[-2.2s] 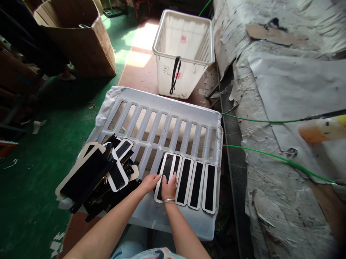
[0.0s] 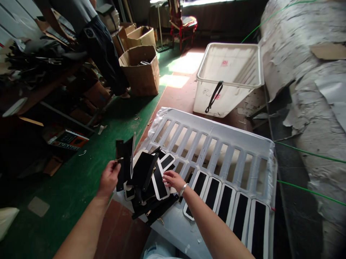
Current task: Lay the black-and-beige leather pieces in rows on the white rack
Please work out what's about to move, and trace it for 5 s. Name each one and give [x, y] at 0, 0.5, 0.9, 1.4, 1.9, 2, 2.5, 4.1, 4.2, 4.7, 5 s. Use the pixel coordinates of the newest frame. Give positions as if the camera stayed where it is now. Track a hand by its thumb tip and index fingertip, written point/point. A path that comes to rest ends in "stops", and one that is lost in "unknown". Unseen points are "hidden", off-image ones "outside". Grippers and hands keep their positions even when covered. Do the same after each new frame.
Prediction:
black-and-beige leather piece: [125, 160] [223, 192] [335, 227] [318, 193] [299, 184] [302, 185] [292, 185] [274, 182] [273, 180] [290, 175] [290, 175]
black-and-beige leather piece: hidden hidden hidden hidden hidden hidden hidden [179, 187] [179, 187] [160, 183] [163, 165]
left hand: [122, 165]/[123, 162] [190, 173]/[187, 167] [275, 202]/[272, 197] [293, 190]/[286, 192] [274, 186]/[271, 187] [276, 187]/[273, 189] [269, 186]/[266, 189] [255, 191]/[250, 190] [255, 191]/[250, 190] [147, 177]/[145, 176] [145, 166]/[146, 163]

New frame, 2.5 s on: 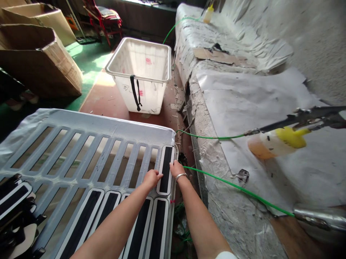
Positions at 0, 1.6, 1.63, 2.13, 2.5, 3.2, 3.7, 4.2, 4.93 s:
black-and-beige leather piece: [165, 170] [159, 171] [159, 169] [159, 161] stops
black-and-beige leather piece: hidden outside outside outside outside [147, 200] [157, 178] [152, 169] [151, 168]
left hand: [162, 175]/[159, 180] [122, 195]/[121, 195] [122, 195]/[121, 195] outside unknown
right hand: [171, 163]/[171, 166] [164, 166]/[164, 157] [164, 166]/[164, 157] [83, 192]/[91, 182] outside [151, 184]/[153, 182] [159, 164]/[158, 167] [157, 163]/[158, 166] [155, 162]/[159, 162]

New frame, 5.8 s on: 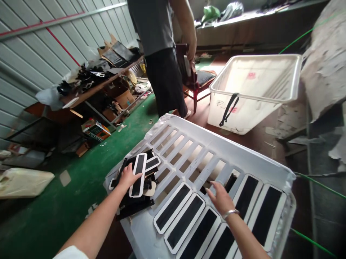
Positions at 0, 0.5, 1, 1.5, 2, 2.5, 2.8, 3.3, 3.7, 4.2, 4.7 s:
black-and-beige leather piece: [244, 199] [244, 199] [244, 199] [244, 199] [244, 199] [244, 199] [243, 203] [243, 204] [246, 205] stops
black-and-beige leather piece: [138, 175] [139, 176] [195, 202] [251, 211] [241, 193] [231, 189] [229, 193] [231, 191] [233, 192] [229, 191] [228, 190]
left hand: [141, 173]/[133, 164] [140, 171]/[135, 174] [192, 199]/[191, 197] [249, 207]/[246, 211] [241, 194]/[232, 193] [231, 189]/[223, 190] [227, 193]/[221, 195] [229, 191]/[222, 192] [231, 193]/[222, 192] [227, 190]/[222, 192] [225, 190]/[219, 190]
right hand: [207, 189]/[209, 182] [139, 182]/[141, 180] [201, 209]/[196, 202] [263, 211]/[255, 207] [246, 191]/[250, 200] [235, 189]/[233, 193] [262, 188]/[262, 183] [264, 186]/[266, 188] [253, 179]/[255, 175] [248, 175]/[245, 172] [245, 173]/[243, 171]

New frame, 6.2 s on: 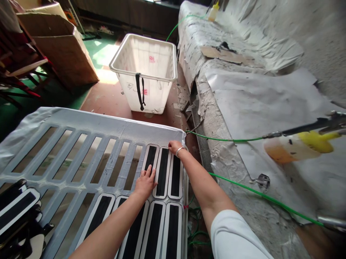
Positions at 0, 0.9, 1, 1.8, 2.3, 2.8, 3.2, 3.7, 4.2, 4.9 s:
left hand: [155, 182]/[155, 170] [153, 180]/[154, 169] [153, 181]/[153, 169] [151, 181]/[150, 168] [153, 180]/[156, 169] [160, 183]/[165, 171] [166, 186]/[170, 174] [169, 186]/[170, 174] [173, 188]/[173, 175] [169, 188]/[172, 176]
right hand: [169, 148]/[168, 148] [157, 145]/[157, 145] [157, 145]/[157, 145] [155, 148]/[155, 146] [158, 143]/[158, 139] [173, 150]/[173, 148] [177, 151]/[180, 147] [179, 151]/[181, 149] [180, 150]/[183, 150] [178, 153]/[180, 143]

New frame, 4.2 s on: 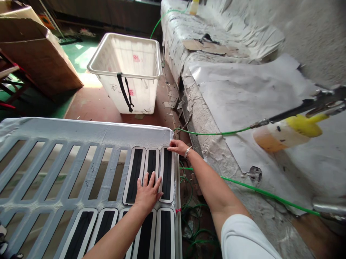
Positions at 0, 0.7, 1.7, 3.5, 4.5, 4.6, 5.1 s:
black-and-beige leather piece: outside outside outside outside [97, 202] [110, 200] [115, 179]
left hand: [161, 191]/[161, 177] [157, 192]/[160, 178] [90, 219]/[98, 205] outside [24, 253]/[44, 222] [22, 248]/[40, 220] [28, 243]/[45, 221]
right hand: [167, 149]/[170, 149] [165, 153]/[167, 142] [135, 172]/[137, 156] unknown

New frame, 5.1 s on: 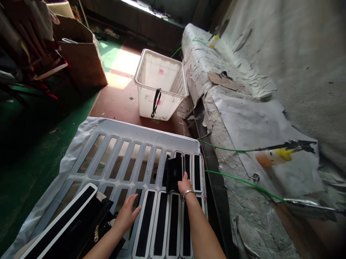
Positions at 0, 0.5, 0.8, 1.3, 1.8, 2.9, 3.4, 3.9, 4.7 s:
black-and-beige leather piece: [174, 173] [171, 163] [168, 167] [169, 169] [169, 169] [164, 168] stops
black-and-beige leather piece: [62, 223] [62, 223] [62, 223] [62, 223] [62, 223] [62, 223] [69, 214] [59, 219] [163, 170]
left hand: [138, 205]/[136, 195] [145, 202]/[143, 193] [158, 180]/[157, 175] [165, 172]/[164, 173] [164, 171]/[163, 173] [112, 193]/[111, 194] [56, 237]/[53, 209] [48, 208]/[51, 193] [161, 187]/[160, 181]
right hand: [180, 182]/[185, 172] [164, 171]/[174, 164] [164, 174]/[171, 167] [173, 173]/[174, 167] [175, 176]/[173, 175] [158, 181]/[158, 173] [98, 219]/[89, 203] [92, 211]/[80, 185] [171, 179]/[177, 169]

